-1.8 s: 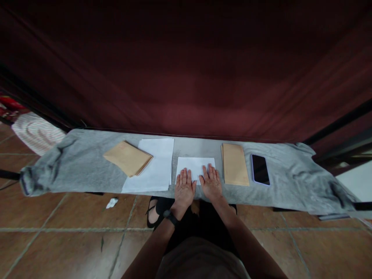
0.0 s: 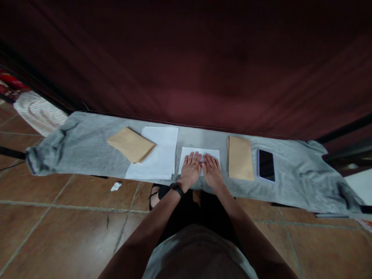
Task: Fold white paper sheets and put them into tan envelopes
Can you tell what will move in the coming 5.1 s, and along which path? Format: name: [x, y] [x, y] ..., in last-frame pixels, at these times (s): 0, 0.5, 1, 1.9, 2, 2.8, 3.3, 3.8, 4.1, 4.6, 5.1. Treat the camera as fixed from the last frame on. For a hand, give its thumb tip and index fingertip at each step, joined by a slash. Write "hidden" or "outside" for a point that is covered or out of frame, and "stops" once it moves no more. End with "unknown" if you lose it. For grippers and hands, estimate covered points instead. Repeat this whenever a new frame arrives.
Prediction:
folded white paper sheet: [200, 161] [200, 162] [200, 162] [210, 148] [215, 133] [200, 163] stops
left hand: [199, 165]/[201, 155] [199, 163]/[197, 153] [199, 177]/[200, 166] [193, 178]/[190, 163] [189, 178]/[186, 163] [214, 172]/[215, 163] [197, 166]/[195, 157] [193, 181]/[200, 174] [195, 183]/[200, 173] [190, 184]/[194, 173] [194, 183]/[199, 174]
right hand: [203, 165]/[203, 157] [205, 160]/[211, 152] [210, 169]/[216, 160] [224, 154]/[222, 155] [227, 150]/[225, 149] [213, 187]/[206, 179] [213, 188]/[206, 178] [207, 186]/[204, 176] [199, 178]/[197, 168] [209, 186]/[210, 172] [211, 190]/[209, 178]

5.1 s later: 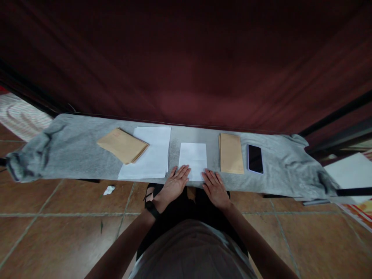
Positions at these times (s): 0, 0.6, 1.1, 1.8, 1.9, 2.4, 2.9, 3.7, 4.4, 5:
left hand: [188, 180]/[192, 171] [194, 184]/[194, 171] [188, 184]/[189, 172] [183, 179]/[192, 172] [183, 178]/[191, 174] [181, 177]/[183, 175] [181, 166]/[182, 168] [182, 158]/[180, 158] stops
right hand: [204, 185]/[202, 175] [205, 186]/[203, 175] [205, 184]/[202, 173] [208, 182]/[202, 176] [207, 183]/[202, 175] [210, 179]/[206, 177] [208, 166]/[208, 168] [206, 156]/[210, 158] [191, 169]/[191, 159] [192, 171]/[193, 160]

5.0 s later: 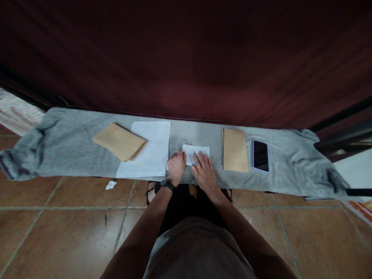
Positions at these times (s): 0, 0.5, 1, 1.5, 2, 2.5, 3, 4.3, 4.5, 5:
left hand: [184, 154]/[181, 154] [183, 154]/[181, 154] [201, 168]/[198, 155] [193, 170]/[187, 157] [198, 159]/[197, 149] [195, 161]/[197, 150] [193, 159]/[191, 149] [192, 166]/[184, 155] [194, 165]/[188, 154] [196, 160]/[192, 150]
right hand: [193, 168]/[194, 157] [192, 170]/[192, 159] [196, 171]/[194, 159] [200, 169]/[206, 157] [203, 169]/[206, 158] [194, 157]/[196, 148] [198, 158]/[201, 148] unknown

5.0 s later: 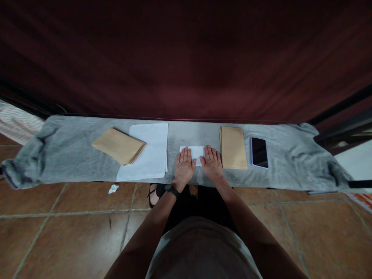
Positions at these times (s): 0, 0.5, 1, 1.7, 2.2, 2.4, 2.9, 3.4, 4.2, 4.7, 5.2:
left hand: [194, 160]/[190, 150] [193, 161]/[190, 150] [190, 160]/[183, 150] [195, 173]/[191, 160] [191, 174]/[184, 162] [192, 172]/[187, 160] [203, 162]/[198, 152] [195, 161]/[193, 149] [188, 159]/[184, 148] [194, 165]/[193, 154] [191, 170]/[186, 157]
right hand: [202, 158]/[205, 148] [194, 164]/[197, 154] [199, 167]/[204, 155] [199, 168]/[201, 156] [201, 174]/[204, 162] [201, 175]/[204, 162] [202, 174]/[204, 162] [198, 163]/[198, 154] [201, 159]/[205, 149] stops

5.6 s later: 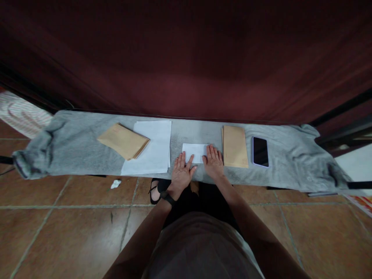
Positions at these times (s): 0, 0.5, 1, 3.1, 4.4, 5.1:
left hand: [194, 168]/[193, 155] [194, 168]/[192, 157] [187, 167]/[194, 157] [187, 156]/[179, 140] [202, 175]/[194, 161] [204, 171]/[202, 159]
right hand: [204, 157]/[207, 147] [199, 171]/[202, 159] [199, 171]/[203, 158] [210, 159]/[213, 161] [199, 172]/[201, 160] [207, 174]/[209, 162]

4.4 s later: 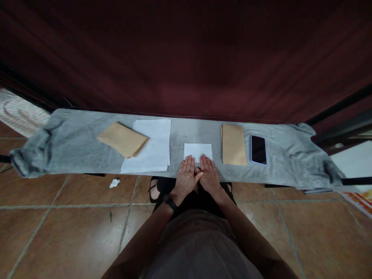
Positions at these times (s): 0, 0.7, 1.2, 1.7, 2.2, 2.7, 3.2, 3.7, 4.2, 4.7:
left hand: [201, 173]/[194, 159] [203, 168]/[201, 157] [198, 160]/[200, 152] [195, 159]/[191, 149] [198, 157]/[197, 146] [196, 155]/[195, 145] [194, 154]/[189, 144] [200, 168]/[201, 156] [200, 171]/[200, 159] [201, 172]/[200, 158]
right hand: [198, 170]/[200, 158] [206, 171]/[209, 160] [200, 159]/[198, 151] [202, 161]/[204, 150] [201, 153]/[202, 146] [198, 153]/[200, 145] [203, 154]/[208, 145] [203, 155]/[208, 144] [199, 166]/[200, 155] [201, 169]/[202, 158]

